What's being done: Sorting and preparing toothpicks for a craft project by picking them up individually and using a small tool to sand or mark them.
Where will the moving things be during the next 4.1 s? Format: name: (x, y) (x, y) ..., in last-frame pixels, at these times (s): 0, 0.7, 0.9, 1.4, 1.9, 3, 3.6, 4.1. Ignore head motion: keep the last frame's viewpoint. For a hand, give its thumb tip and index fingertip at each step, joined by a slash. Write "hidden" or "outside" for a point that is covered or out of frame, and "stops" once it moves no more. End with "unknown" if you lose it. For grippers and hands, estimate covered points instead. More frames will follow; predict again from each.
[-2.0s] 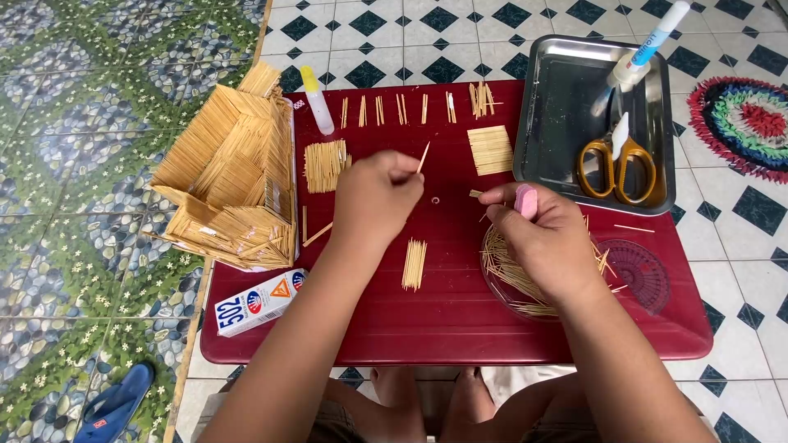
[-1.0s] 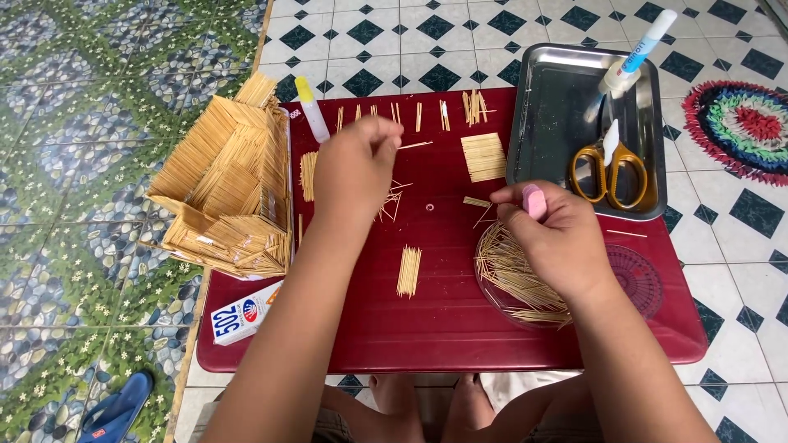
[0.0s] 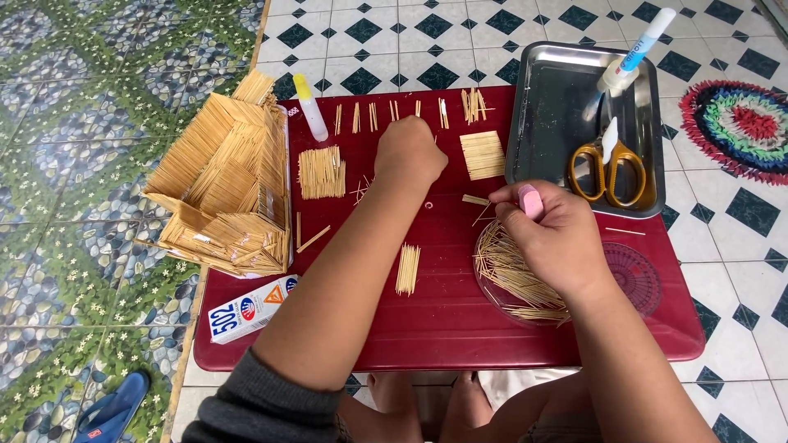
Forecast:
small pink tool: (531, 201) (541, 197) (538, 198) (544, 195) (550, 194) (534, 202) (497, 226) (494, 227)
single toothpick: (435, 141) (434, 142) (435, 145) (462, 162) (497, 194) (467, 254) (422, 248) (416, 230)
left hand: (423, 157)/(427, 154) (421, 155)/(423, 154) (422, 157)/(421, 151) (457, 185)/(447, 181) (486, 205)/(487, 200) (453, 268)/(454, 280) (416, 262)/(421, 271) (413, 243)/(422, 249)
right hand: (497, 210)/(492, 200) (508, 205)/(501, 191) (508, 205)/(501, 193) (514, 203)/(504, 192) (516, 200)/(511, 186) (505, 208)/(496, 195) (456, 230)/(451, 234) (448, 239)/(451, 239)

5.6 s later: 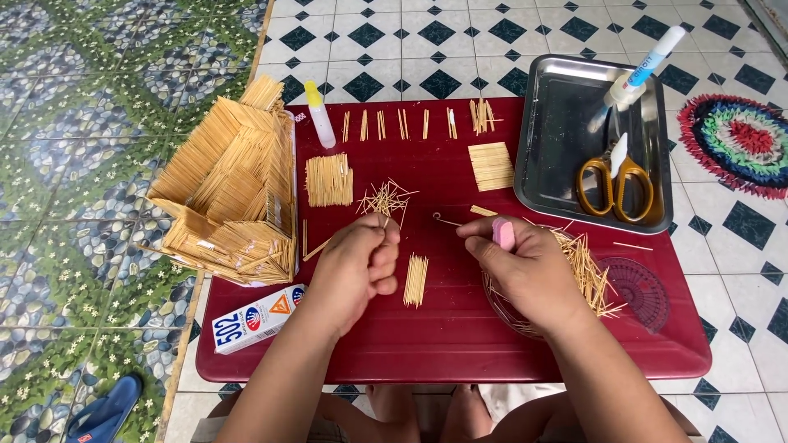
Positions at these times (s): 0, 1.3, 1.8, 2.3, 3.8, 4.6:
small pink tool: (504, 234) (507, 242) (514, 233) (548, 217) stops
single toothpick: (387, 223) (447, 244) (421, 216) (403, 215) hidden hidden
thick pointed toothpick pair: (452, 223) (452, 223) (452, 223) (452, 223) (450, 192) (467, 211)
left hand: (382, 237)/(400, 238) (439, 253)/(439, 245) (420, 230)/(429, 228) (400, 233)/(395, 214) (441, 211)/(448, 212) (452, 230)/(451, 215)
right hand: (471, 241)/(464, 232) (462, 247)/(461, 238) (473, 237)/(472, 232) (507, 218)/(503, 208) (528, 221)/(515, 212) (523, 221)/(512, 208)

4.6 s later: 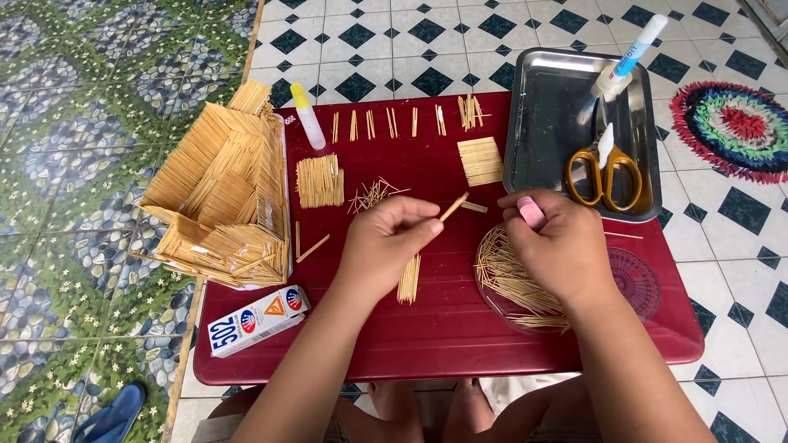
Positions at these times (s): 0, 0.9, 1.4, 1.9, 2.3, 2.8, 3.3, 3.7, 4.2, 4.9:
small pink tool: (531, 213) (529, 213) (521, 244) (520, 251) (521, 255) (570, 195) (560, 198) (539, 207) (516, 217) (576, 192)
short flat toothpick strip: (474, 207) (444, 218) (440, 248) (437, 257) (438, 252) (473, 214) (478, 206) stops
thick pointed toothpick pair: (452, 208) (458, 235) (458, 235) (458, 235) (458, 235) (458, 235) (480, 229) (431, 238) (412, 234) (479, 215)
left hand: (439, 227)/(438, 212) (442, 234)/(447, 220) (433, 270)/(429, 248) (427, 254)/(428, 236) (432, 254)/(429, 227) (465, 220)/(474, 202) (457, 235)/(451, 232) (422, 244)/(430, 235) (416, 243)/(434, 230) (466, 223)/(472, 216)
right hand: (510, 215)/(498, 203) (512, 218)/(498, 205) (476, 256)/(465, 238) (462, 262)/(457, 249) (459, 262)/(458, 248) (533, 196)/(523, 184) (527, 198)/(518, 185) (504, 207)/(495, 195) (498, 212)/(489, 200) (542, 195)/(532, 182)

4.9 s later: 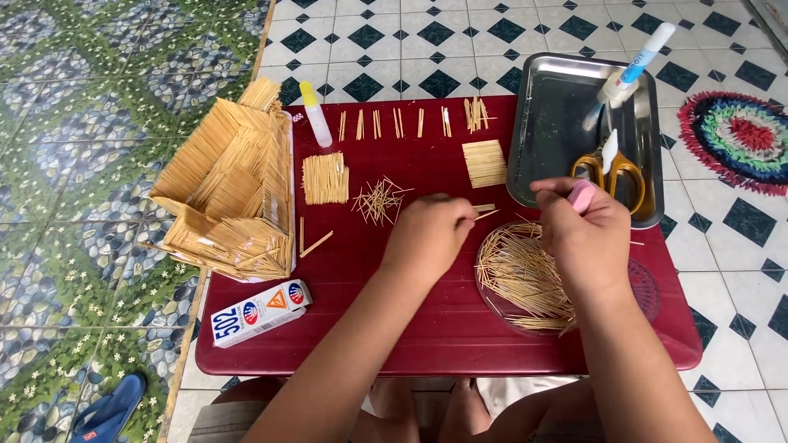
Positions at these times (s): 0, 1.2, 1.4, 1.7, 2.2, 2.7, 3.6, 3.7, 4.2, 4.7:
small pink tool: (580, 197) (614, 190) (599, 192) (459, 230) (433, 247) (450, 221) (478, 234) (468, 245) (460, 256) (471, 266)
thick pointed toothpick pair: (483, 217) (510, 217) (516, 217) (488, 211) stops
single toothpick: hidden hidden hidden (412, 218) (431, 233) (428, 239) (419, 236) (417, 240) (431, 247) (427, 247)
left hand: (470, 224)/(475, 217) (522, 216)/(524, 217) (485, 234)/(486, 229) (406, 238)/(412, 237) (425, 258)/(429, 253) (419, 257)/(426, 257) (418, 255)/(427, 259) (419, 255)/(430, 260) (433, 261)/(441, 264) (426, 250)/(431, 254)
right hand: (546, 199)/(536, 186) (578, 184)/(569, 171) (562, 188)/(554, 177) (469, 243)/(454, 243) (443, 251)/(437, 262) (458, 226)/(450, 239) (458, 251)/(460, 220) (433, 288)/(445, 216) (431, 289)/(433, 223) (429, 259)/(439, 241)

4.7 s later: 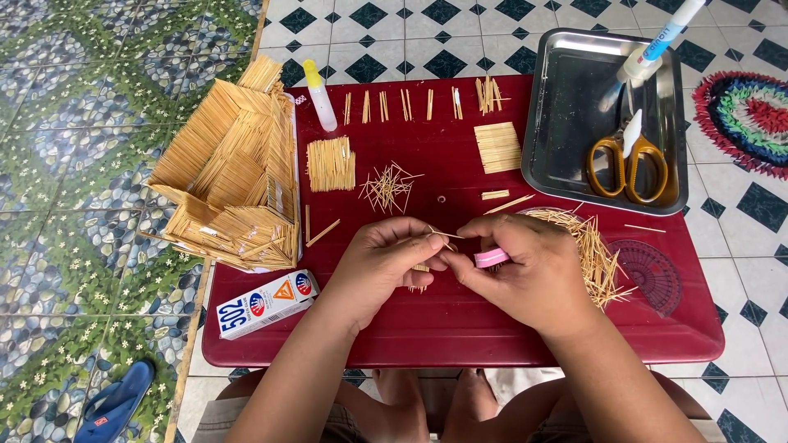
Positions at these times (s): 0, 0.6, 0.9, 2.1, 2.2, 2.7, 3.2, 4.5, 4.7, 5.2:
small pink tool: (491, 257) (525, 222) (571, 221) (528, 211) (516, 218) (519, 210) (498, 223) (497, 214) stops
single toothpick: (443, 236) (380, 187) hidden hidden hidden hidden hidden hidden hidden hidden
single toothpick: hidden hidden hidden (478, 253) (469, 260) (446, 240) (436, 230) (440, 223) stops
left hand: (442, 239)/(446, 244) (384, 195)/(381, 194) (393, 220)/(399, 213) (473, 259)/(476, 246) (471, 261)/(476, 250) (449, 242)/(456, 232) (439, 232)/(441, 226) (439, 232)/(447, 234) stops
right hand: (446, 249)/(457, 231) (501, 220)/(496, 204) (563, 239)/(579, 251) (482, 220)/(490, 229) (472, 225)/(478, 234) (489, 219)/(476, 212) (475, 248)/(473, 231) (493, 229)/(477, 226) stops

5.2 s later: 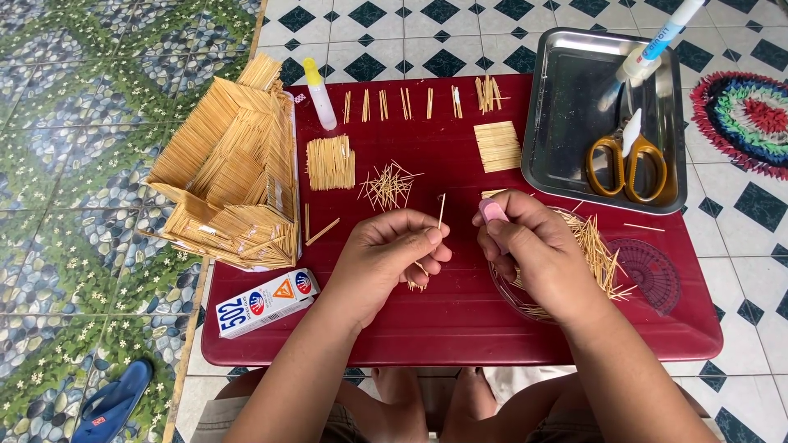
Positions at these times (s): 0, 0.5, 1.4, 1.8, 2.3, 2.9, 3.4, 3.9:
small pink tool: (494, 214) (491, 214) (496, 211) (511, 205) (544, 243) (564, 229) (495, 231) (491, 221)
single toothpick: (441, 219) (443, 218) (431, 212) (392, 203) hidden hidden hidden hidden
left hand: (439, 233)/(447, 232) (443, 236)/(445, 235) (426, 230)/(422, 223) (399, 209)/(385, 194) (424, 228)/(428, 218) (431, 232)/(438, 223) (452, 235)/(455, 234) (442, 230)/(453, 222)
right hand: (490, 229)/(474, 229) (487, 227)/(476, 228) (491, 226)/(480, 229) (509, 218)/(492, 219) (530, 250)/(561, 270) (551, 245)/(569, 263) (466, 245)/(465, 247) (489, 231)/(476, 234)

